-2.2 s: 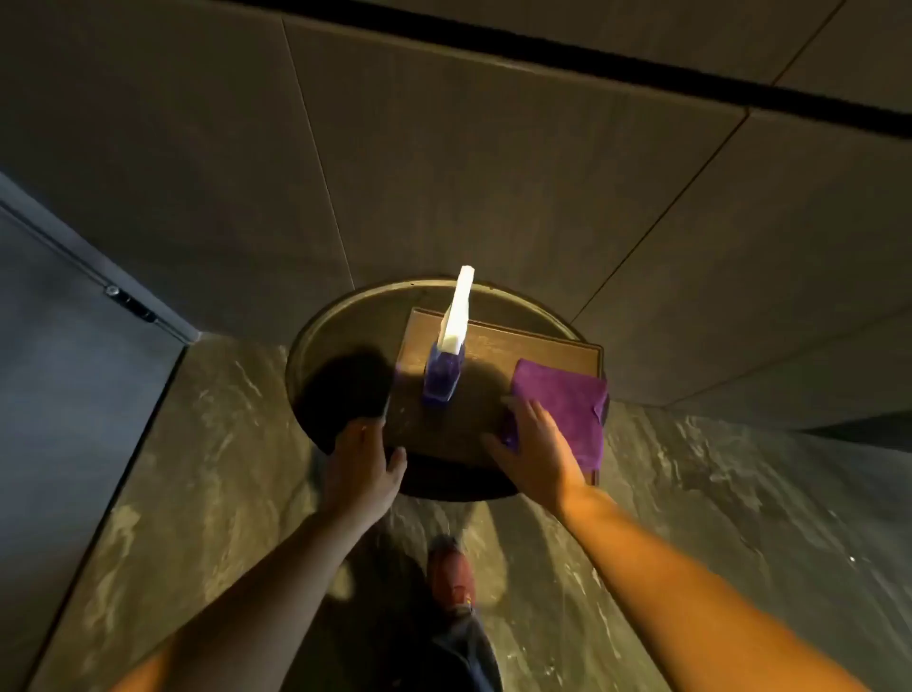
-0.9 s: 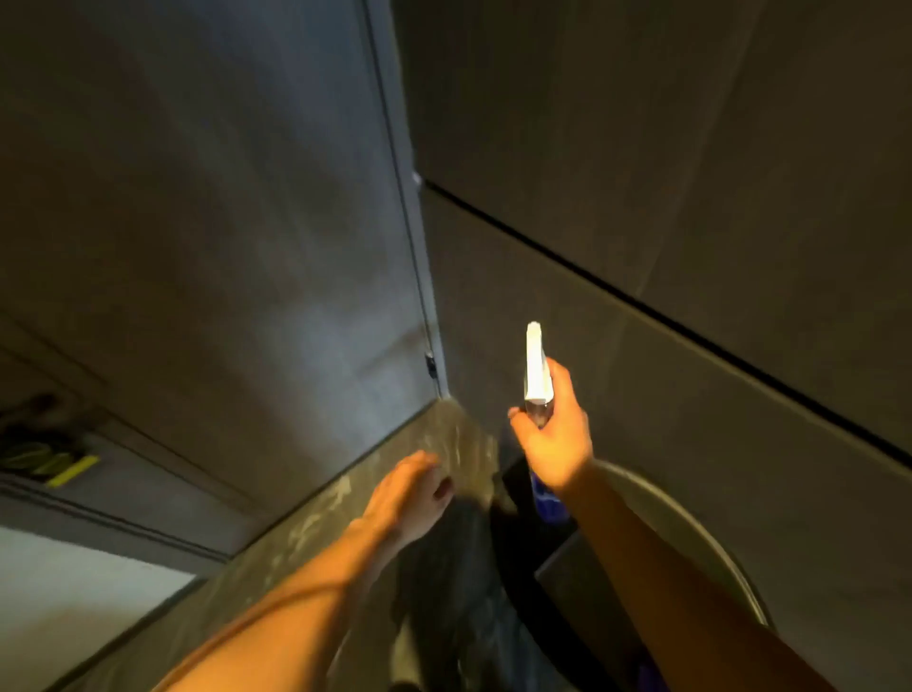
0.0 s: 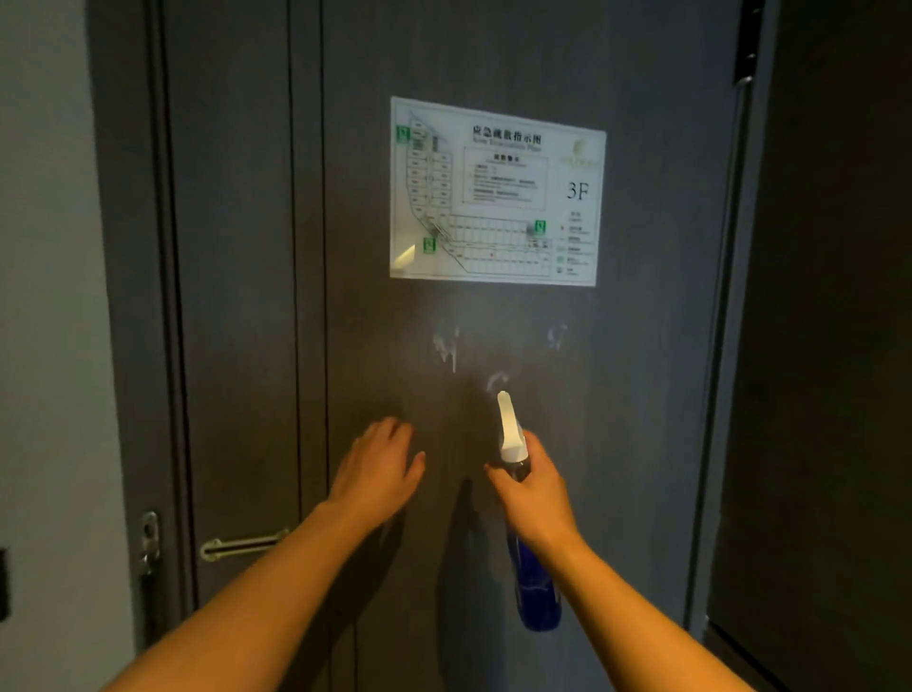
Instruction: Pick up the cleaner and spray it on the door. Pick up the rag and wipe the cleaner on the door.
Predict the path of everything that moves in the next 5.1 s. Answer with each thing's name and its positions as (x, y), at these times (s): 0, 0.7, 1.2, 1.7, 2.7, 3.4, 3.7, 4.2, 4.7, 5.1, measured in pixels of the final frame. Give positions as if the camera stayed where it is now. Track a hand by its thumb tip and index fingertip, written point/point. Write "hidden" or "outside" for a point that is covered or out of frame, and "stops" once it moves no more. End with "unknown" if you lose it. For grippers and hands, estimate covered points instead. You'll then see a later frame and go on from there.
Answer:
spray bottle of blue cleaner: (524, 514) (464, 443) (496, 440) (551, 433) (506, 472) (542, 542) outside outside outside outside
left hand: (422, 452)/(408, 437) (413, 391)/(386, 336) (411, 392)/(385, 339) (411, 392)/(385, 339) (409, 392)/(385, 339) (424, 454)/(409, 409) (512, 642)/(495, 595) outside outside outside
right hand: (489, 467)/(497, 427) (437, 408)/(439, 381) (479, 400)/(482, 382) (536, 392)/(540, 377) (486, 437)/(490, 419) (525, 498)/(533, 467) (614, 645)/(633, 604) outside outside outside

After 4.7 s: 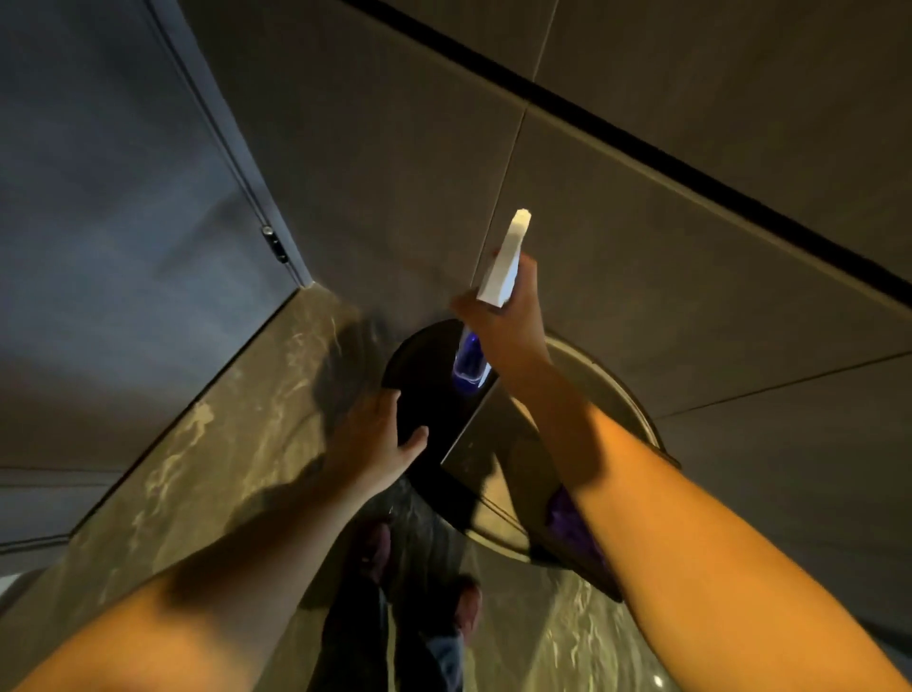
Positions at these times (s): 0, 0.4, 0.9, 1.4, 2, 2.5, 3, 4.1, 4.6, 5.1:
spray bottle of blue cleaner: (489, 311) (488, 334) (491, 345) (491, 345) (491, 345) (491, 345) (491, 345) hidden hidden hidden
purple rag: (574, 522) (574, 522) (574, 522) (574, 522) (614, 517) (621, 506) (330, 304) hidden hidden hidden
left hand: (429, 423)/(397, 388) (462, 429)/(430, 381) (456, 434)/(432, 397) (592, 454)/(591, 428) (602, 461)/(604, 463) (584, 482)/(590, 473) (187, 288)/(187, 266) unknown
right hand: (454, 304)/(495, 256) (460, 336)/(497, 300) (462, 354)/(521, 305) (638, 477)/(650, 472) (652, 505)/(661, 499) (655, 515)/(652, 498) (409, 211)/(430, 257) unknown

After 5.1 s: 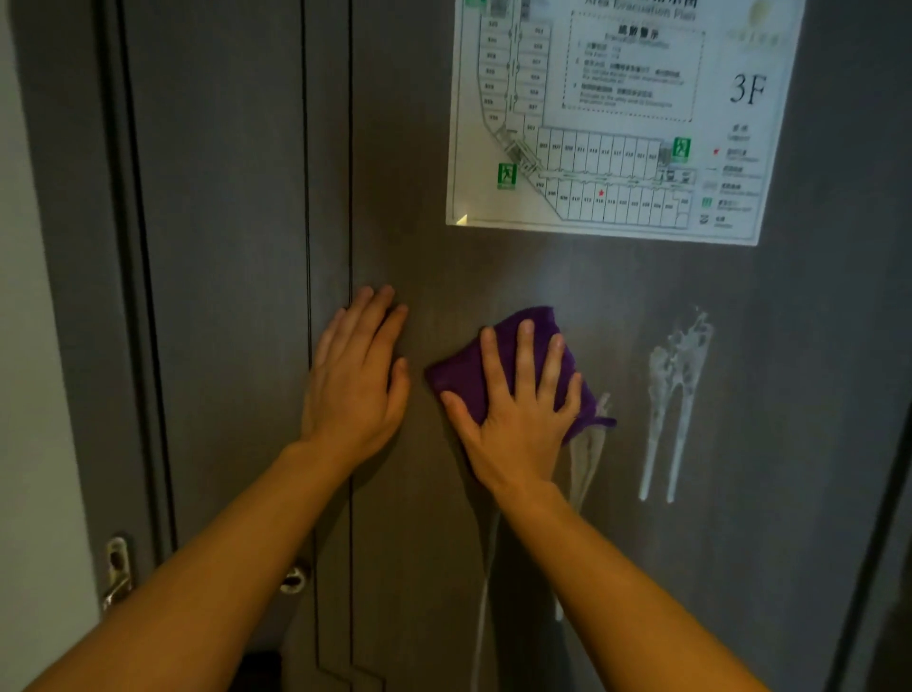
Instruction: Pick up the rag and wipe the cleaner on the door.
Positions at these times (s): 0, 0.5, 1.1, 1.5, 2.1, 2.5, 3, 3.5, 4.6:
purple rag: (513, 380) (559, 453) (696, 344) (583, 423) (733, 420) (667, 477) (550, 528) (509, 567) (500, 651)
left hand: (401, 357)/(396, 304) (453, 390)/(429, 331) (454, 390)/(426, 332) (452, 392)/(426, 331) (447, 436)/(425, 381) (443, 460)/(425, 409) (447, 462)/(428, 411) (426, 497)/(423, 451) outside
right hand: (451, 393)/(496, 333) (547, 445)/(552, 402) (674, 321)/(692, 281) (544, 436)/(566, 385) (733, 400)/(733, 365) (636, 479)/(651, 436) (520, 534)/(542, 488) (482, 581)/(475, 541) (468, 669)/(472, 622)

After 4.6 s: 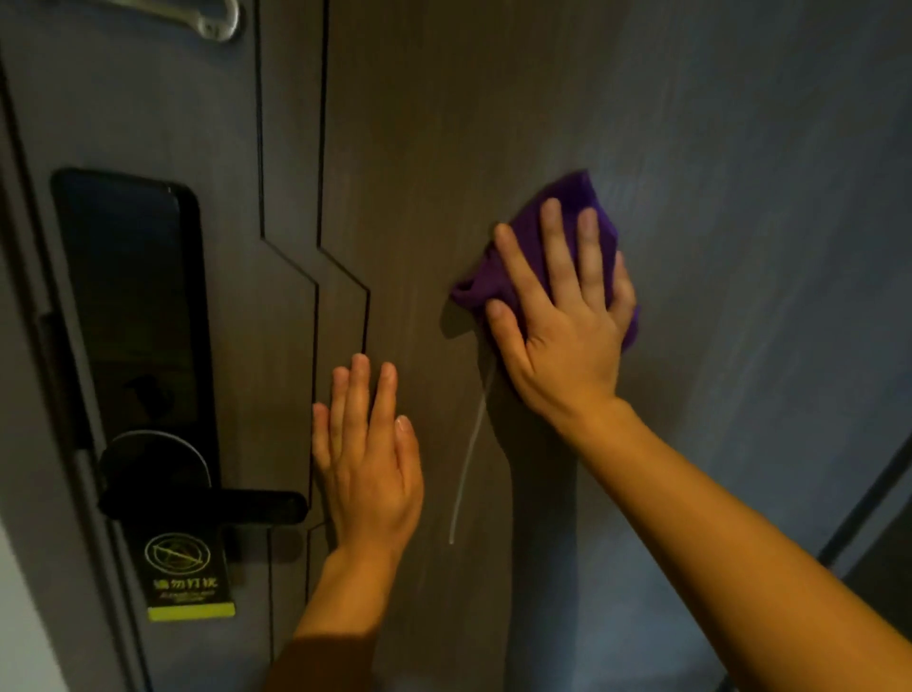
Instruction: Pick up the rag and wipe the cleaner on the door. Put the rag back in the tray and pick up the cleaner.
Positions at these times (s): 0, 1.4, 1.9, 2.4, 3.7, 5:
purple rag: (550, 274) (480, 490) (685, 351) (621, 362) hidden hidden
left hand: (397, 416)/(379, 364) (357, 498)/(347, 442) (389, 466)/(373, 414) (407, 419)/(382, 366) outside unknown
right hand: (496, 298)/(512, 230) (437, 493)/(453, 448) (659, 324)/(714, 277) (607, 321)/(675, 296) unknown

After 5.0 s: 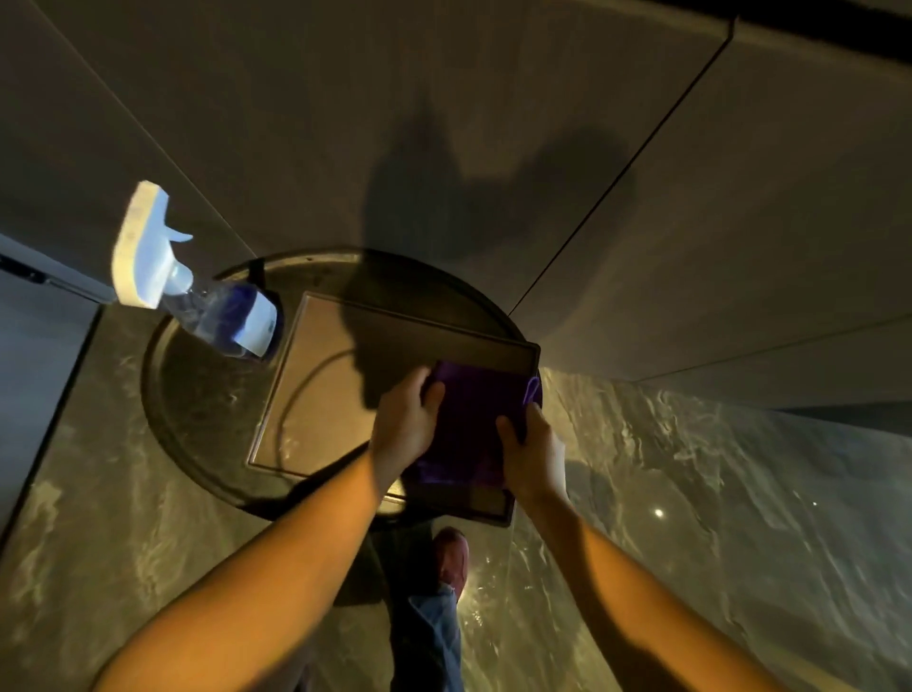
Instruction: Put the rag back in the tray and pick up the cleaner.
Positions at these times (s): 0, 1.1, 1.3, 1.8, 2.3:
spray bottle of blue cleaner: (192, 293) (192, 293) (192, 293) (205, 277) (258, 275)
left hand: (438, 387)/(430, 374) (403, 432)/(384, 383) (310, 438)/(279, 398) (241, 428)/(203, 362) (242, 431)/(205, 362)
right hand: (506, 421)/(506, 413) (450, 436)/(488, 386) (359, 410)/(395, 348) (151, 333)/(205, 259) (208, 308)/(244, 279)

